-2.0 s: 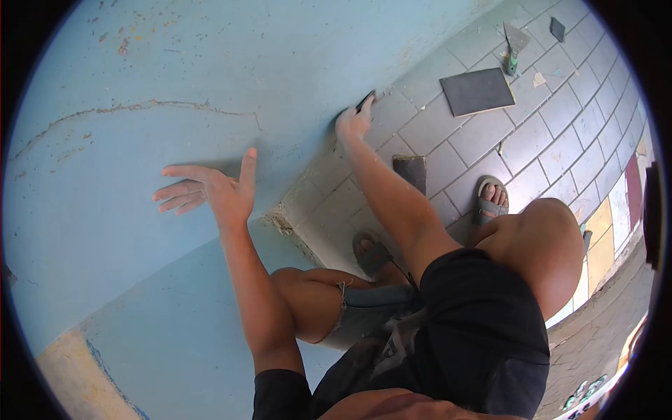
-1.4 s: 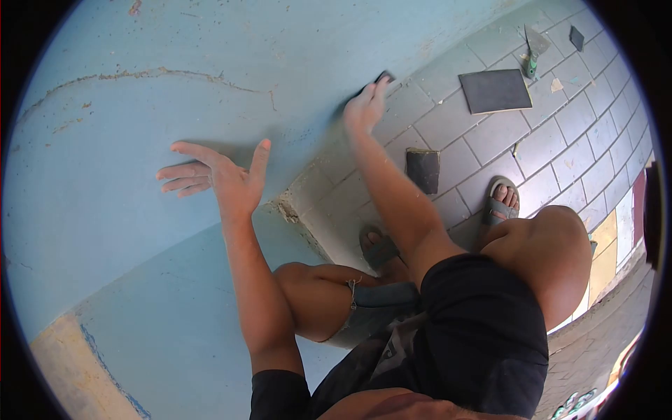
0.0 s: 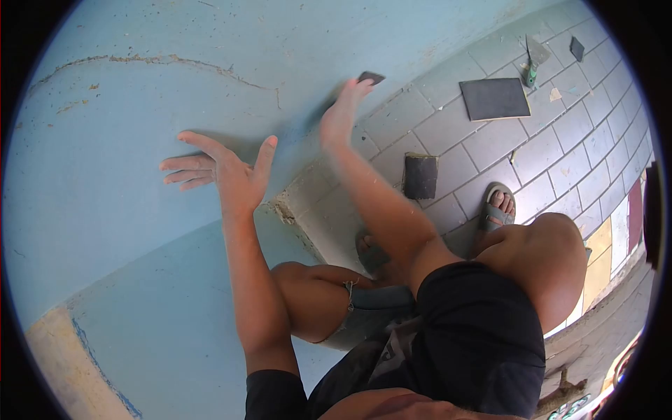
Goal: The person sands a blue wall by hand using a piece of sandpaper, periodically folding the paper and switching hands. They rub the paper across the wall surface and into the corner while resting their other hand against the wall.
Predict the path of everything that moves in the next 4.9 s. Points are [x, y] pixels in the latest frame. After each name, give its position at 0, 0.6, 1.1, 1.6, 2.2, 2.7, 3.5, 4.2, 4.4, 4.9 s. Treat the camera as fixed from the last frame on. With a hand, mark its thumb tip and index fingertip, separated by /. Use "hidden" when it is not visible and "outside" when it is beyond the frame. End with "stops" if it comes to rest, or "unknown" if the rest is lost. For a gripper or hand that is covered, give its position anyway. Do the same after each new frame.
folded dark sandpaper: [365, 81] [332, 89] [387, 72] [385, 66] [353, 81] [401, 69] [387, 93] [386, 92] [364, 93] [390, 90]
left hand: [276, 137]/[175, 139] [255, 132]/[164, 143] [258, 133]/[165, 144] [265, 136]/[170, 146] [268, 125]/[168, 140] [267, 133]/[171, 142] stops
right hand: [353, 74]/[371, 80] [328, 87]/[349, 84] [364, 65]/[390, 74] [362, 59]/[387, 66] [321, 97]/[354, 84] [386, 58]/[402, 70] [389, 80]/[383, 98] [387, 80]/[385, 97] [357, 86]/[363, 96] [390, 79]/[384, 94]

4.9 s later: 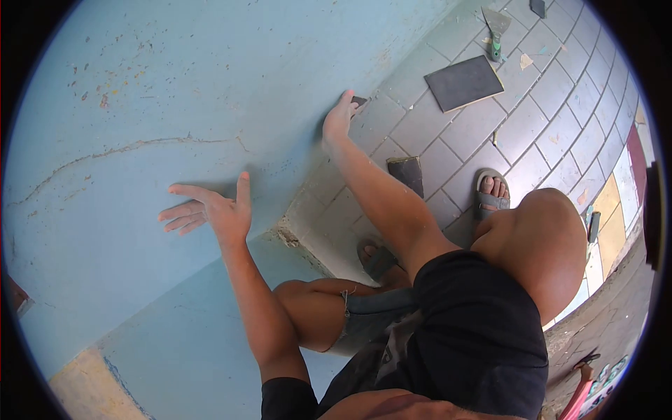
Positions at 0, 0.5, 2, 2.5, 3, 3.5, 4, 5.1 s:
folded dark sandpaper: [356, 103] [341, 100] [356, 96] [357, 103] [335, 117] [354, 104] [317, 111] [373, 80]
right hand: [351, 93]/[353, 107] [333, 91]/[343, 101] [353, 90]/[362, 102] [351, 98]/[361, 110] [342, 107]/[339, 114] [351, 97]/[357, 105] [316, 108]/[324, 111] [369, 66]/[378, 80]

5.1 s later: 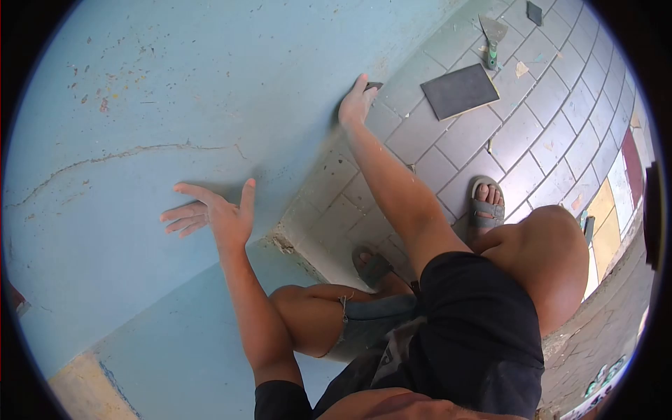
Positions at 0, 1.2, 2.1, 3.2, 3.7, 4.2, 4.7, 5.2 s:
folded dark sandpaper: [370, 88] hidden [327, 111] [319, 113] [280, 168] [290, 159] [328, 130] [289, 162]
left hand: [252, 183]/[173, 192] [251, 176]/[170, 189] [196, 223]/[129, 245] [212, 230]/[146, 247] [214, 223]/[150, 239] unknown

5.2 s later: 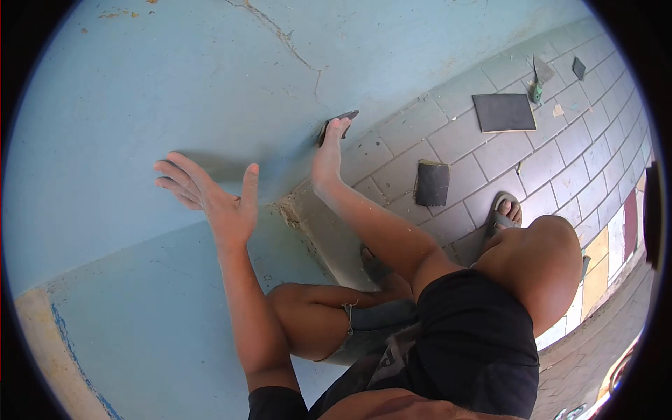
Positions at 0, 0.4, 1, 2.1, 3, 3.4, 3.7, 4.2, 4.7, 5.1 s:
folded dark sandpaper: [338, 124] [360, 116] [349, 117] [341, 116] [337, 93] [320, 63] [193, 91] [134, 183] [385, 161] [357, 80]
right hand: [337, 121]/[349, 122] [358, 106]/[371, 112] [345, 112]/[356, 113] [353, 103]/[367, 102] [311, 100]/[357, 78] [329, 101]/[319, 74] [264, 70]/[180, 67] unknown

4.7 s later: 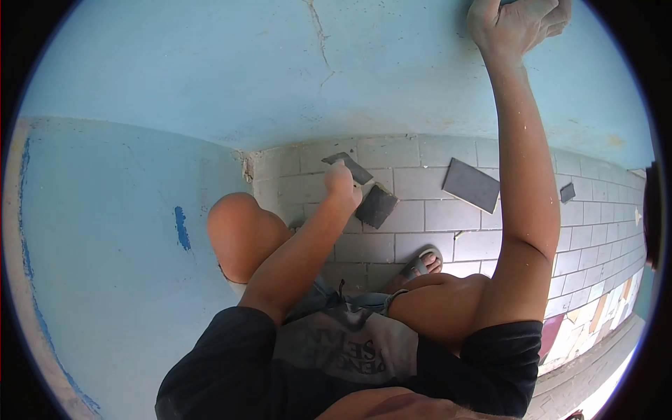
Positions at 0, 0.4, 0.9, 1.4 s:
folded dark sandpaper: [348, 167] [364, 94] [358, 108] [358, 85]
left hand: [337, 162]/[340, 159] [346, 87]/[357, 84] [315, 96]/[343, 81] [298, 89]/[340, 70]

